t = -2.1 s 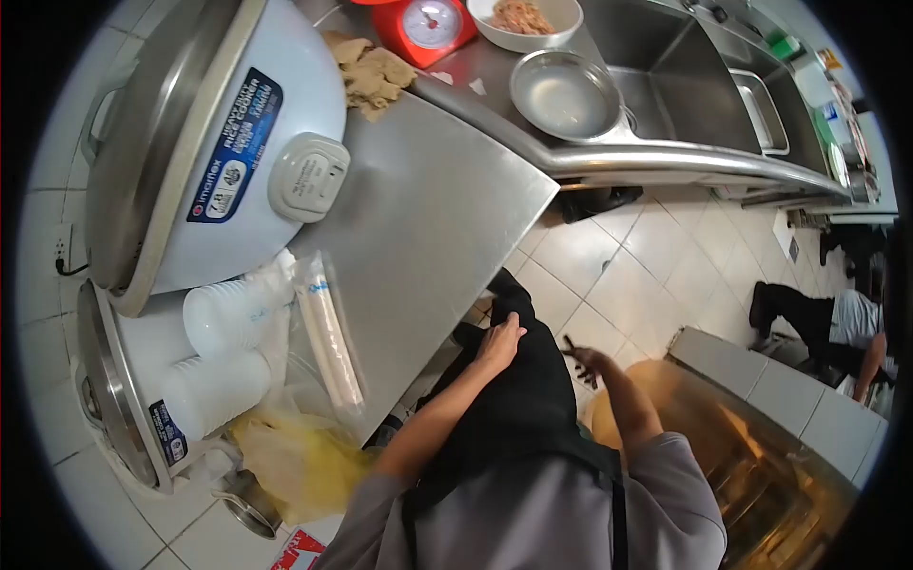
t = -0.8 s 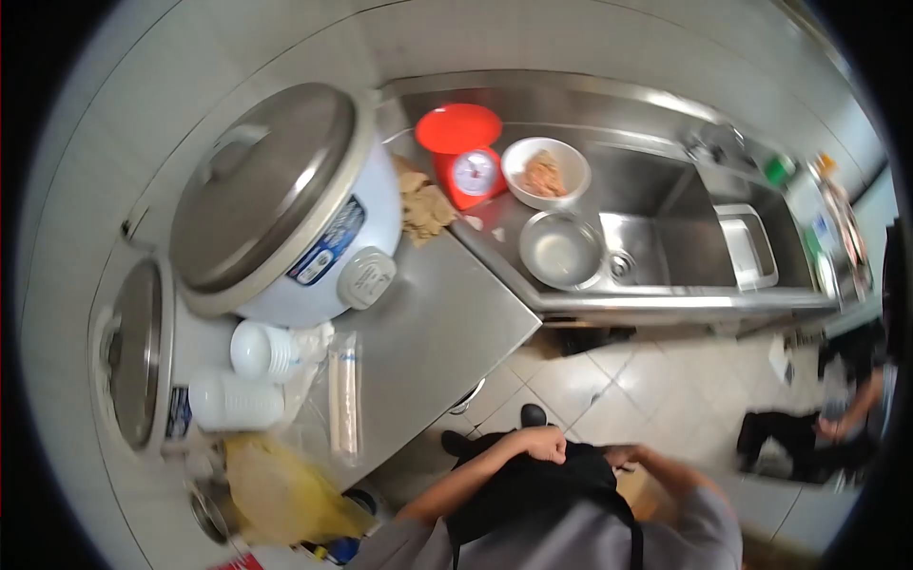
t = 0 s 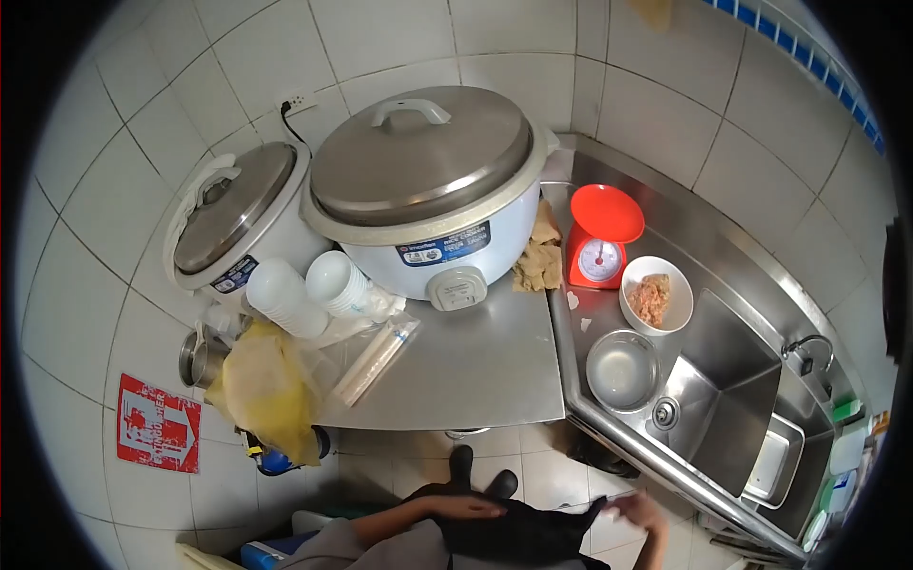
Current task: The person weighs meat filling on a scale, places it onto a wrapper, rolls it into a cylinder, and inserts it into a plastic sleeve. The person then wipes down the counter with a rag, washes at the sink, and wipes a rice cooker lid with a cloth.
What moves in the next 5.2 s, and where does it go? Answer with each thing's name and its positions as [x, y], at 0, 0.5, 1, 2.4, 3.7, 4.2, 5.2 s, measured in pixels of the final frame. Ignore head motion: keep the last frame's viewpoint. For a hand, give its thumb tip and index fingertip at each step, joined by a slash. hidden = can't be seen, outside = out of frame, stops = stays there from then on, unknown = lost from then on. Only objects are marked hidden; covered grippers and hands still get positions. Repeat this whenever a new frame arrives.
tan rag: [539, 256] [543, 261] [491, 354] [496, 322] stops
clear plastic sleeve of rolls: [375, 362] [375, 362] [375, 362] [375, 362] [345, 365] stops
left hand: [495, 510]/[504, 506] [432, 476]/[440, 471] [414, 386]/[434, 386] [398, 276]/[378, 270] [321, 341]/[314, 325] [360, 395]/[337, 371] [251, 367]/[246, 329]
right hand: [610, 505]/[602, 512] [513, 278]/[510, 261] [468, 343]/[478, 351] [441, 284]/[491, 252] [365, 351]/[363, 330] [337, 351]/[333, 345] [205, 367]/[206, 366]

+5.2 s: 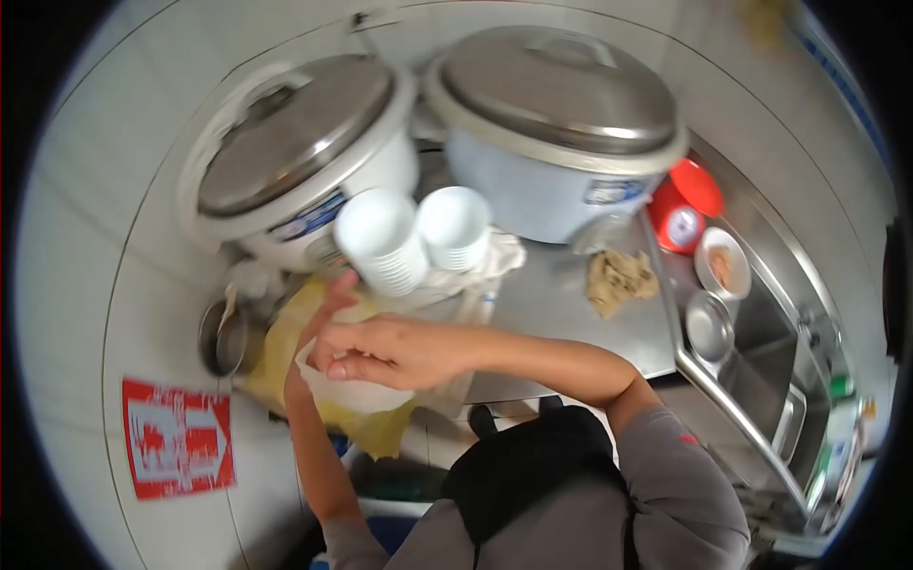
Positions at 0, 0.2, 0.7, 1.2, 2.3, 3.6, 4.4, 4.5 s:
tan rag: [619, 281] [619, 281] [638, 208] stops
round white spring roll wrapper: [354, 382] [490, 388] [565, 370] [628, 392] [591, 332] stops
portion of meat filling: hidden hidden hidden hidden hidden [727, 258] [695, 184] [695, 184]
left hand: [360, 348]/[346, 293] [483, 415]/[504, 365] [596, 385]/[594, 348] [646, 378]/[644, 364] [601, 310]/[601, 284] [615, 327]/[604, 294] [595, 374]/[574, 345] [592, 374]/[572, 345]
right hand: [344, 371]/[336, 368] [537, 333]/[521, 329] [620, 223]/[619, 209] [673, 381]/[643, 351] [615, 305]/[614, 283] [727, 259]/[726, 252] [726, 215]/[726, 198] [726, 261]/[727, 260]

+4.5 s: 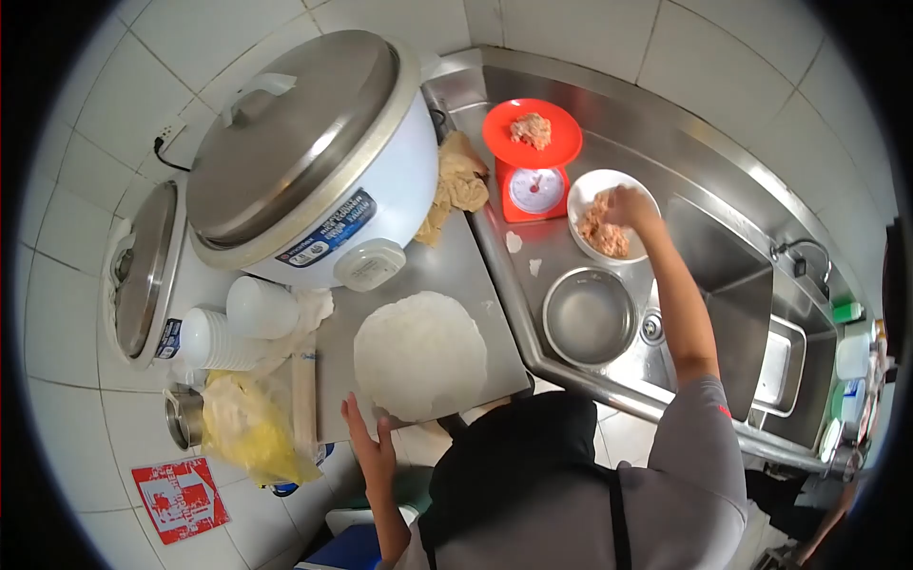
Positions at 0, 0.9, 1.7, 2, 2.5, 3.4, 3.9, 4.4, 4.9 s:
portion of meat filling: [531, 131] [531, 131] [531, 131] [531, 131] [531, 131] [531, 131] [531, 131] [529, 132] [424, 327]
right hand: [609, 214]/[612, 211] [590, 156]/[592, 166] [601, 201]/[603, 196] [603, 243]/[612, 235] [600, 185]/[602, 186] [607, 218]/[606, 219] [602, 167]/[602, 166] [518, 138]/[523, 130] [433, 349]/[410, 326]

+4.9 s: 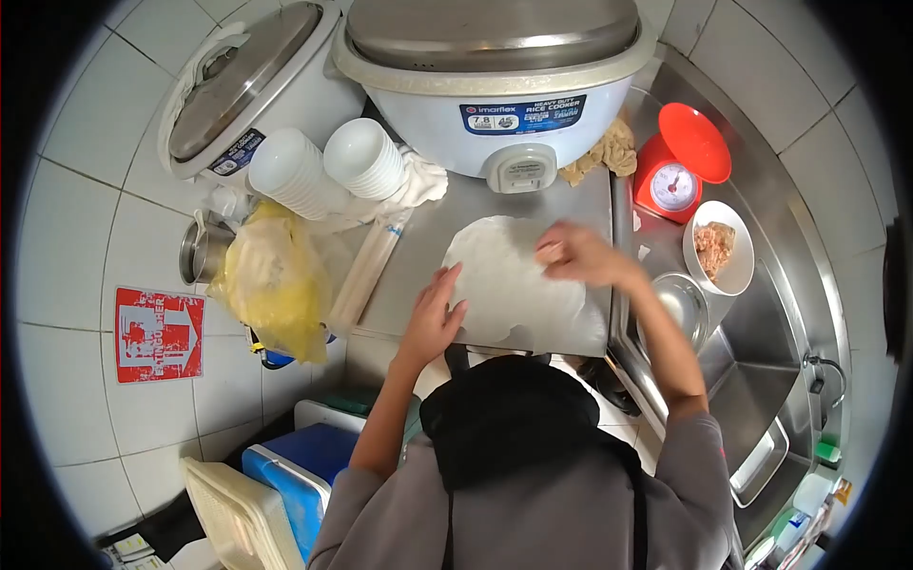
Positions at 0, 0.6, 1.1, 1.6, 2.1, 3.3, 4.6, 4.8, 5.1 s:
portion of meat filling: [551, 254] [518, 284] [513, 308] [517, 303] [531, 299] [523, 305] [533, 303] stops
left hand: [464, 306]/[457, 267] [504, 333]/[486, 283] [520, 327]/[517, 273] [519, 319]/[522, 279] [524, 315]/[533, 281] [523, 314]/[527, 288] [529, 321]/[532, 295] [540, 323]/[539, 295] [545, 321]/[545, 298]
right hand: [553, 279]/[539, 246] [521, 303]/[517, 259] [526, 316]/[510, 291] [528, 316]/[522, 290] [542, 311]/[533, 290] [545, 317]/[539, 290] [549, 318]/[548, 295] stops

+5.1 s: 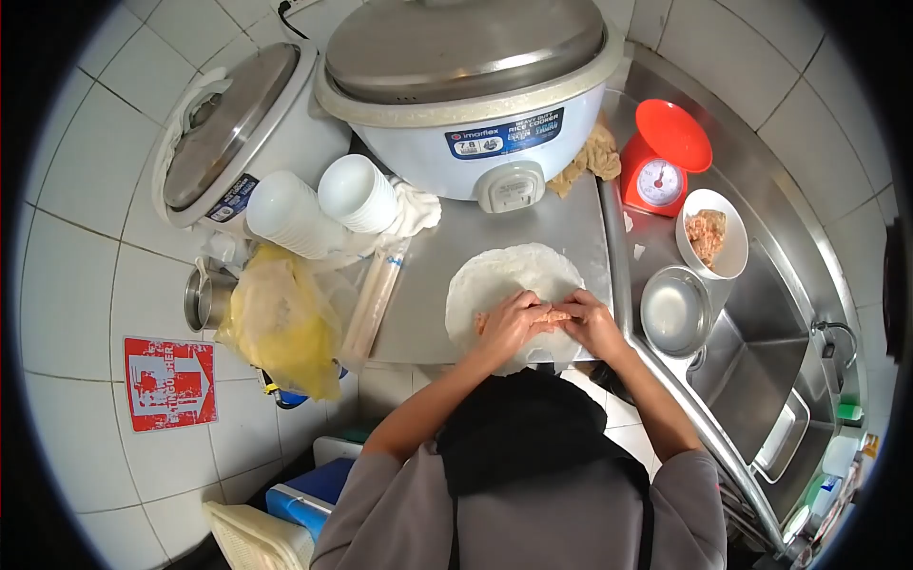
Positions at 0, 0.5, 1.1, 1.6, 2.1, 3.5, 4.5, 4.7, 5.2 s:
portion of meat filling: [536, 316] [534, 318] [521, 319] [508, 323] [514, 322] [526, 321] [520, 319] [525, 318] [513, 319]
left hand: [552, 331]/[548, 309] [554, 325]/[555, 308] [506, 335]/[506, 311] [487, 342]/[489, 312] [475, 350]/[466, 322] [548, 331]/[546, 309] [562, 325]/[556, 303] [518, 332]/[515, 312] [504, 335]/[500, 314]
right hand: [559, 328]/[555, 308] [560, 332]/[559, 302] [533, 330]/[527, 310] [509, 334]/[504, 314] [486, 338]/[478, 314] [563, 327]/[554, 305] [570, 322]/[564, 301] [570, 322]/[566, 297] [534, 332]/[529, 310]

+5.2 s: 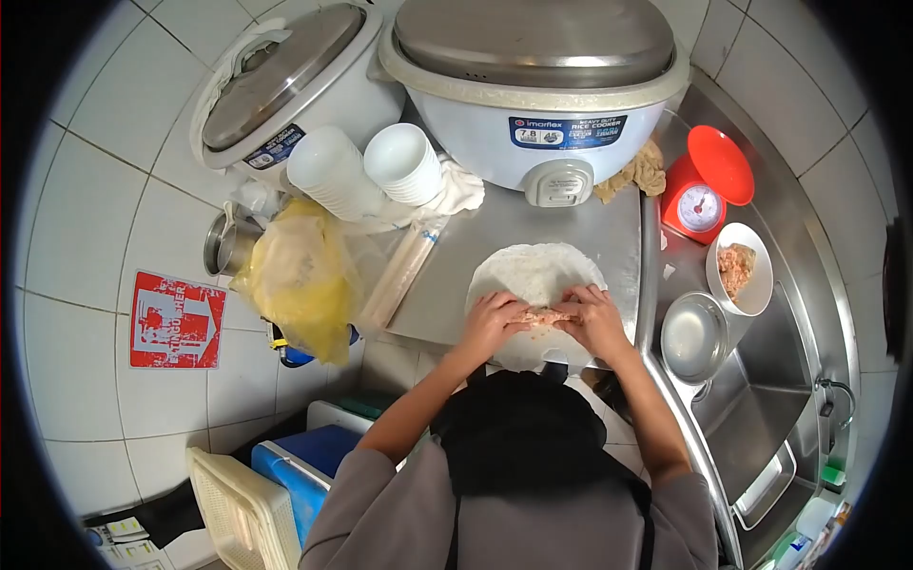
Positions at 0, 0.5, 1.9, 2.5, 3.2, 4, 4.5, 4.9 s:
round white spring roll wrapper: [536, 304] [536, 304] [536, 304] [536, 304] [536, 304] [535, 306] [535, 275] [532, 276]
portion of meat filling: [539, 315] [529, 317] [548, 316] [538, 314] [540, 316] [538, 317] [535, 293] [540, 296]
left hand: [527, 329]/[527, 307] [510, 334]/[510, 304] [561, 329]/[564, 299] [584, 325]/[585, 307] [505, 333]/[504, 311] [485, 362]/[493, 353] [483, 271]/[480, 260] [536, 313]/[535, 286]
right hand: [558, 331]/[557, 308] [532, 331]/[527, 309] [582, 329]/[579, 305] [599, 317]/[599, 309] [602, 315]/[597, 305] [594, 356]/[591, 346] [584, 263]/[585, 262] [575, 285]/[579, 273]

